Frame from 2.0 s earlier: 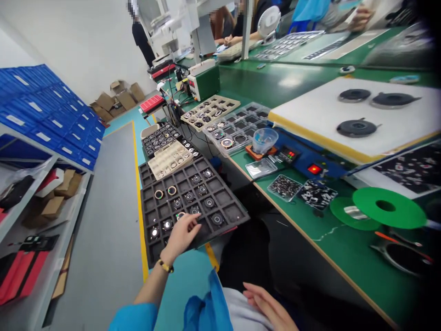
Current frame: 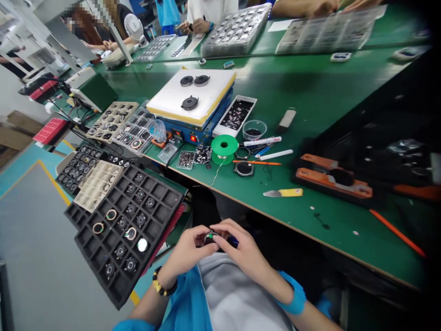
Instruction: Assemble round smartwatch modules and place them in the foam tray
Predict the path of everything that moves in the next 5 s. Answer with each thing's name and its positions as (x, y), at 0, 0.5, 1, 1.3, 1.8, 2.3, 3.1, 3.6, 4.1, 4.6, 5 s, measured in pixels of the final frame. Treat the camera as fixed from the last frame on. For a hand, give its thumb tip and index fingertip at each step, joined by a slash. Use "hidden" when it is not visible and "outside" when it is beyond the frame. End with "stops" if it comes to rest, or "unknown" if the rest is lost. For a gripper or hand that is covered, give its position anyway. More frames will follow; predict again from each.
black round smartwatch module with lit display: (209, 238) (211, 245) (220, 251) (220, 251) (218, 251) (219, 250) (221, 247) (225, 244) (224, 240) stops
left hand: (219, 245)/(217, 242) (219, 238)/(214, 252) (226, 255)/(222, 255) (224, 256)/(219, 257) (224, 254)/(217, 257) (225, 254)/(218, 257) (220, 244)/(227, 251) (225, 243)/(229, 249) (225, 243)/(228, 246) (222, 240)/(226, 241) (225, 243)/(228, 244)
right hand: (214, 235)/(209, 230) (216, 247)/(210, 236) (225, 254)/(218, 242) (225, 254)/(219, 242) (228, 256)/(221, 253) (227, 256)/(221, 253) (230, 252)/(227, 243) (228, 251)/(234, 244) (230, 253)/(228, 249) (231, 246)/(234, 240) (228, 249)/(228, 242)

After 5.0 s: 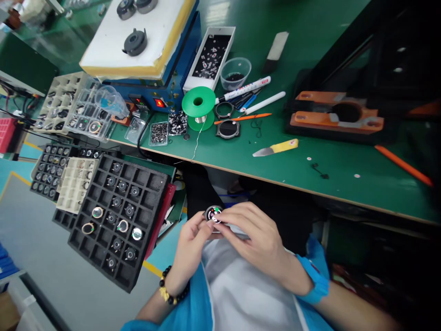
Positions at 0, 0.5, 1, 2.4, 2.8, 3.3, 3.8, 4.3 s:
left hand: (215, 220)/(219, 219) (211, 222)/(217, 221) (211, 226)/(220, 226) (211, 225)/(219, 226) (210, 224)/(219, 228) (209, 224)/(217, 229) (214, 225)/(221, 230) (218, 225)/(222, 230)
right hand: (219, 225)/(217, 219) (220, 228)/(214, 225) (222, 234)/(212, 234) (220, 231)/(213, 230) (220, 231)/(213, 229) (219, 227)/(214, 227) (222, 229)/(216, 229) (227, 229)/(222, 229)

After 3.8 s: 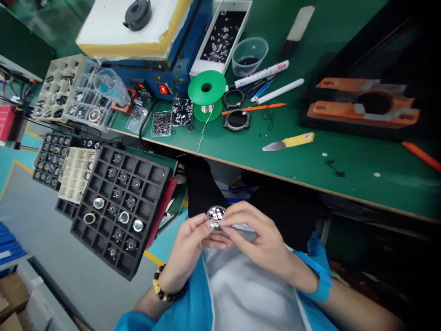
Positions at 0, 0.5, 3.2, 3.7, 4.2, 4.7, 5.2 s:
black round smartwatch module with lit display: (216, 216) (219, 216) (153, 194) stops
rose-gold round smartwatch module: (124, 217) (124, 217) (124, 217) (124, 217) (124, 217) (124, 221) (141, 228)
left hand: (218, 221)/(224, 225) (222, 221)/(226, 226) (159, 208)/(145, 198) (164, 214)/(154, 202) (120, 229)/(124, 229) (124, 224)/(122, 228) (139, 234)/(142, 222)

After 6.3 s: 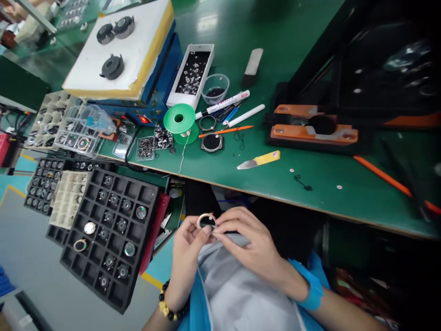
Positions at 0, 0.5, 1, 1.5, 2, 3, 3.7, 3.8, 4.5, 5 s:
rose-gold round smartwatch module: (206, 222) (203, 224) (205, 227) (195, 235) (109, 244) (113, 243) stops
black round smartwatch module: (130, 249) (130, 249) (130, 249) (130, 249) (130, 249) (123, 254) (197, 242) (198, 242) (205, 251) (213, 258)
left hand: (210, 226)/(208, 222) (207, 227)/(204, 226) (210, 229)/(207, 228) (191, 240)/(195, 232) (106, 241)/(109, 243) (126, 250)/(121, 257) (195, 243)/(199, 237) (195, 245)/(200, 239) (199, 251)/(204, 250) (207, 263)/(210, 265)
right hand: (218, 231)/(218, 234) (213, 236)/(213, 237) (218, 235)/(216, 231) (198, 230)/(199, 222) (187, 243)/(188, 235) (193, 257)/(188, 251) (206, 239)/(198, 231) (206, 241)/(199, 234) (215, 255)/(204, 246) (221, 266)/(218, 269)

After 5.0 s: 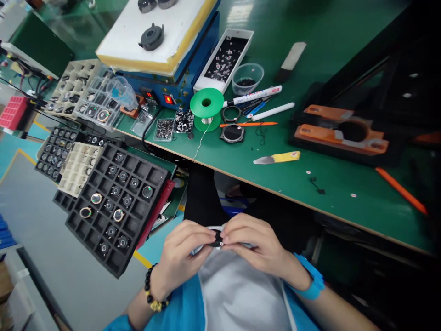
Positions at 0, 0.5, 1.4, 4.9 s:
black round smartwatch module: (216, 239) (217, 238) (232, 222) hidden
left hand: (212, 242)/(216, 243) (211, 245)/(219, 247) (227, 225)/(230, 224) unknown
right hand: (225, 246)/(223, 247) (231, 245)/(226, 247) (241, 225)/(233, 217) unknown

